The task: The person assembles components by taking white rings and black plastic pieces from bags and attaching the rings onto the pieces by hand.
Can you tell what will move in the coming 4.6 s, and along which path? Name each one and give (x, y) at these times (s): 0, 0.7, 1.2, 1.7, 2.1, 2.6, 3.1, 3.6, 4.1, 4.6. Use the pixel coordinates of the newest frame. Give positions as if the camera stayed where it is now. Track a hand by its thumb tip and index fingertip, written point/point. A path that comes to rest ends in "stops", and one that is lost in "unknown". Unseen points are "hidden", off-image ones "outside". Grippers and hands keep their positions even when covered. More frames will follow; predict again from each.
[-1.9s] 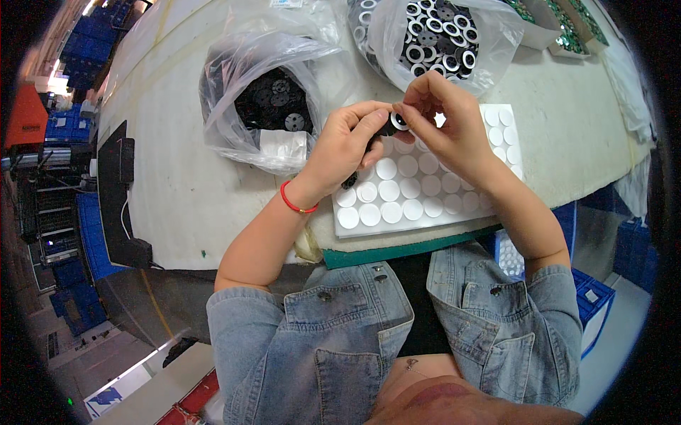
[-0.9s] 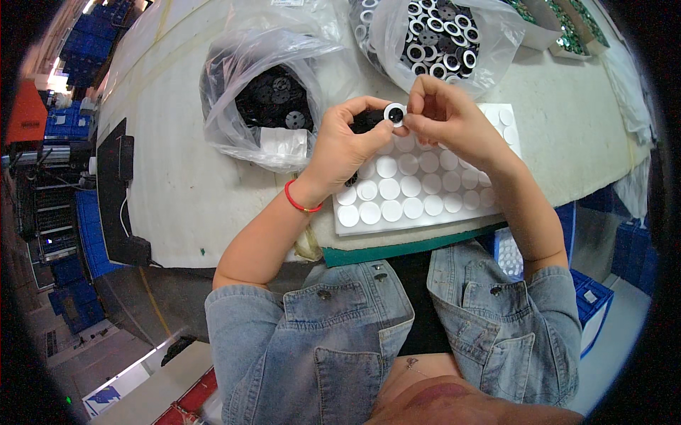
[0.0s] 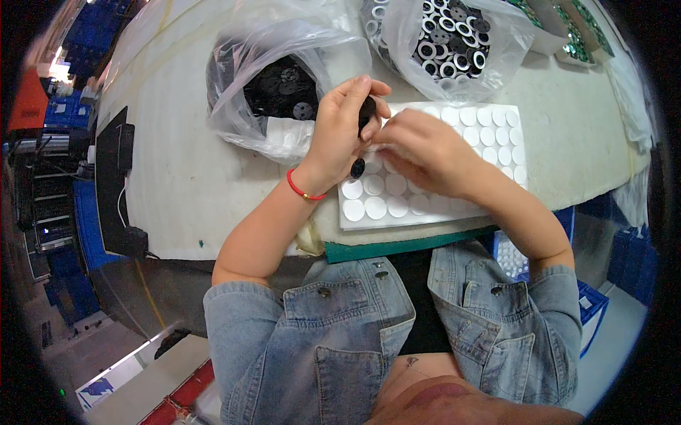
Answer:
handful of black plastic discs: (366, 113) (358, 102) (362, 108) (374, 128) (373, 131) (371, 126) (371, 123) (369, 119) (375, 122) (380, 138)
black plastic disc: hidden (386, 114) (399, 102) (390, 101) (399, 99) (409, 109) (410, 112) (404, 110) hidden hidden
white adhesive ring: hidden hidden hidden hidden (425, 174) (414, 112) (410, 113) (403, 110) hidden hidden
left hand: (364, 78)/(386, 93) (373, 78)/(394, 84) (388, 90)/(392, 105) (379, 82)/(391, 101) (391, 94)/(407, 91) (402, 114)/(415, 111) (404, 117)/(414, 113) (399, 121)/(407, 117) (407, 119)/(410, 116) (392, 95)/(408, 99)
right hand: (393, 154)/(382, 135) (397, 120)/(389, 112) (411, 118)/(420, 116) (420, 158)/(421, 151) (424, 161)/(429, 157) (422, 107)/(427, 101) (419, 107)/(422, 101) (417, 115)/(426, 108) (433, 94)/(434, 72) (400, 151)/(390, 133)

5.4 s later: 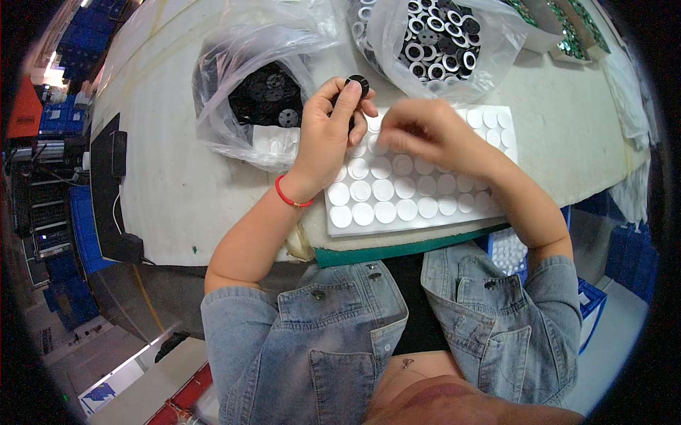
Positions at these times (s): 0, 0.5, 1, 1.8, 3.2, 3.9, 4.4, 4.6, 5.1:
handful of black plastic discs: (350, 124) (355, 129) (359, 128) hidden hidden (361, 128) (365, 133) (366, 131) (388, 165)
black plastic disc: (358, 86) (369, 90) (375, 90) (398, 108) hidden hidden hidden hidden hidden
black plastic disc: hidden hidden hidden hidden (365, 105) (368, 91) (379, 99) (379, 97) (415, 134)
left hand: (359, 84)/(373, 99) (361, 87)/(382, 93) (367, 88)/(389, 92) (388, 106)/(404, 112) (376, 103)/(388, 89) (366, 84)/(391, 86) (378, 92)/(401, 101) (374, 90)/(400, 96) (407, 119)/(426, 136)
right hand: (391, 143)/(391, 137) (393, 166)/(389, 155) (388, 167)/(383, 154) (403, 104)/(407, 97) (446, 52)/(457, 24) (437, 133)/(433, 125) (443, 130)/(444, 125) (458, 140)/(460, 133) (431, 117)/(436, 112)

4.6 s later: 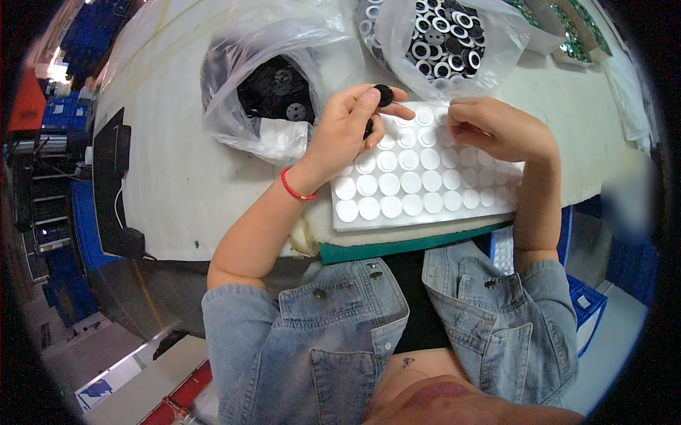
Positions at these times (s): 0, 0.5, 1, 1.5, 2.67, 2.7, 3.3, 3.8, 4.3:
handful of black plastic discs: (368, 129) (390, 163) (387, 157) (384, 151) hidden hidden hidden hidden hidden
black plastic disc: (382, 96) (417, 132) (417, 135) (413, 134) hidden hidden hidden hidden hidden
white adhesive ring: hidden (427, 124) (417, 135) (412, 134) hidden hidden hidden hidden hidden
black plastic disc: hidden hidden hidden hidden hidden hidden (389, 119) (397, 121) (410, 125)
left hand: (377, 89)/(403, 95) (409, 117)/(428, 135) (413, 133)/(425, 153) (415, 145)/(427, 144) (389, 109)/(411, 106) (391, 111)/(411, 106) (405, 116)/(419, 124) (397, 119)/(416, 115) (407, 124)/(424, 116)
right hand: (460, 139)/(462, 132) (432, 116)/(438, 111) (423, 129)/(432, 120) (423, 134)/(435, 125) (399, 162)/(400, 144) (397, 164)/(399, 147) (446, 130)/(442, 121) (445, 111)/(443, 105) (452, 119)/(454, 113)

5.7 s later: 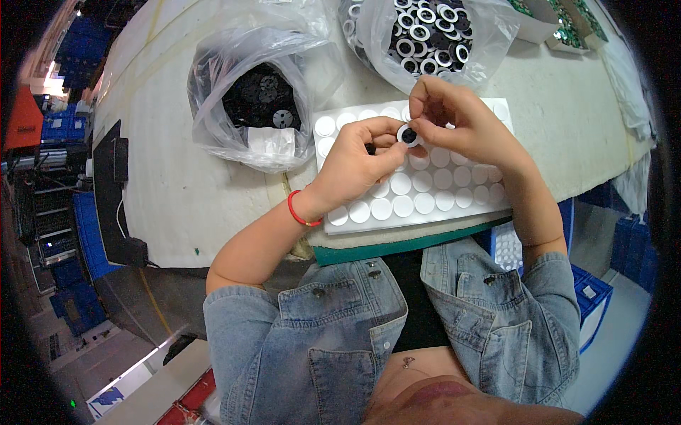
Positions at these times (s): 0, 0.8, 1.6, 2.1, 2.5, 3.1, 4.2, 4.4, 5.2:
handful of black plastic discs: (370, 149) hidden (381, 161) hidden hidden hidden (376, 138) (378, 139) hidden
black plastic disc: (409, 135) (425, 79) hidden hidden hidden hidden hidden hidden hidden
white adhesive ring: (409, 135) (425, 79) hidden hidden hidden hidden hidden hidden hidden
black plastic disc: hidden hidden hidden (374, 110) (387, 113) (402, 124) (401, 126) (403, 126) hidden
white adhesive ring: hidden hidden hidden hidden hidden (417, 141) (401, 126) (403, 126) hidden
left hand: (406, 145)/(416, 140) (402, 127)/(407, 120) (368, 115)/(397, 97) (370, 104)/(394, 101) (377, 106)/(401, 116) (402, 131)/(413, 128) (398, 137)/(410, 137) (400, 140)/(408, 139) (381, 110)/(397, 107)
right hand: (416, 126)/(422, 119) (432, 92)/(432, 62) (388, 167)/(386, 146) (418, 128)/(417, 119) (422, 155)/(414, 145) (423, 140)/(428, 135) (416, 130)/(424, 121) (415, 137)/(424, 125) (417, 155)/(418, 150)

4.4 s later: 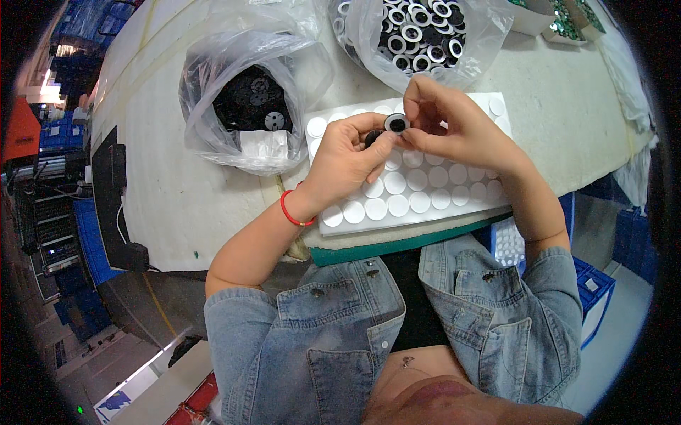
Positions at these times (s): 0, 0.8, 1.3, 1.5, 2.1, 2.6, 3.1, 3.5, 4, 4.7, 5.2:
black plastic disc: hidden (375, 112) (383, 116) (391, 121) (401, 127) (400, 128) (394, 127) (409, 103) hidden hidden hidden
white adhesive ring: hidden hidden hidden hidden (400, 127) (399, 128) (393, 126) (409, 103) hidden hidden hidden
black plastic disc: hidden hidden hidden hidden hidden hidden hidden hidden (372, 163) (347, 132) (330, 113)
left hand: (394, 139)/(402, 137) (374, 110)/(390, 105) (376, 111)/(391, 103) (388, 119)/(399, 105) (393, 127)/(405, 116) (391, 132)/(403, 123) (393, 138)/(397, 123) (394, 130)/(396, 123) (346, 81)/(409, 103) (370, 107)/(386, 88) (343, 114)/(343, 88)
right hand: (409, 136)/(418, 124) (411, 154)/(412, 149) (418, 176)/(415, 168) (435, 193)/(435, 182) (404, 119)/(412, 117) (407, 118)/(414, 114) (409, 133)/(417, 124) (414, 105)/(416, 82) (397, 162)/(397, 133) (397, 138)/(394, 115) (399, 187)/(396, 177)

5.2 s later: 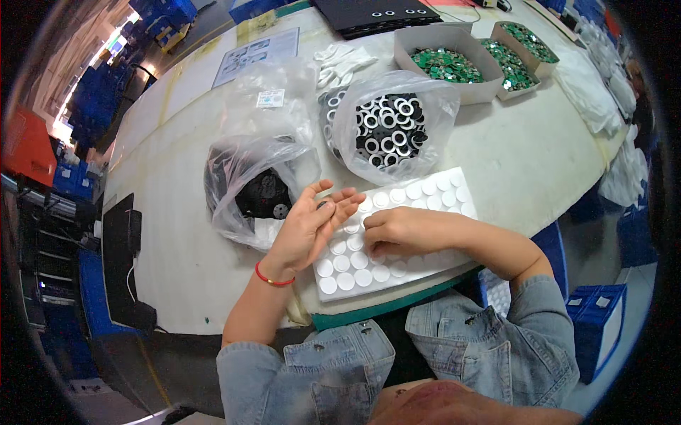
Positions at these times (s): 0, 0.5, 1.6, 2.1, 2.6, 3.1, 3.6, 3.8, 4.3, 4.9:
black plastic disc: (325, 203) (337, 197) (380, 217) (380, 219) (375, 216) hidden hidden hidden hidden hidden
left hand: (334, 203)/(334, 182) (337, 192)/(348, 187) (372, 219)/(388, 208) (376, 222)/(387, 208) (377, 225)/(378, 203) (352, 202)/(357, 194) (289, 187)/(272, 172) (298, 188)/(281, 180) (253, 165)/(249, 155) (326, 183)/(335, 198)
right hand: (382, 257)/(380, 249) (386, 261)/(380, 254) (378, 211)/(385, 205) (381, 209)/(385, 201) (386, 222)/(388, 208) (402, 152)/(408, 125) (388, 185)/(384, 175) (385, 197)/(382, 191) (382, 205)/(382, 202) (383, 195)/(382, 189)

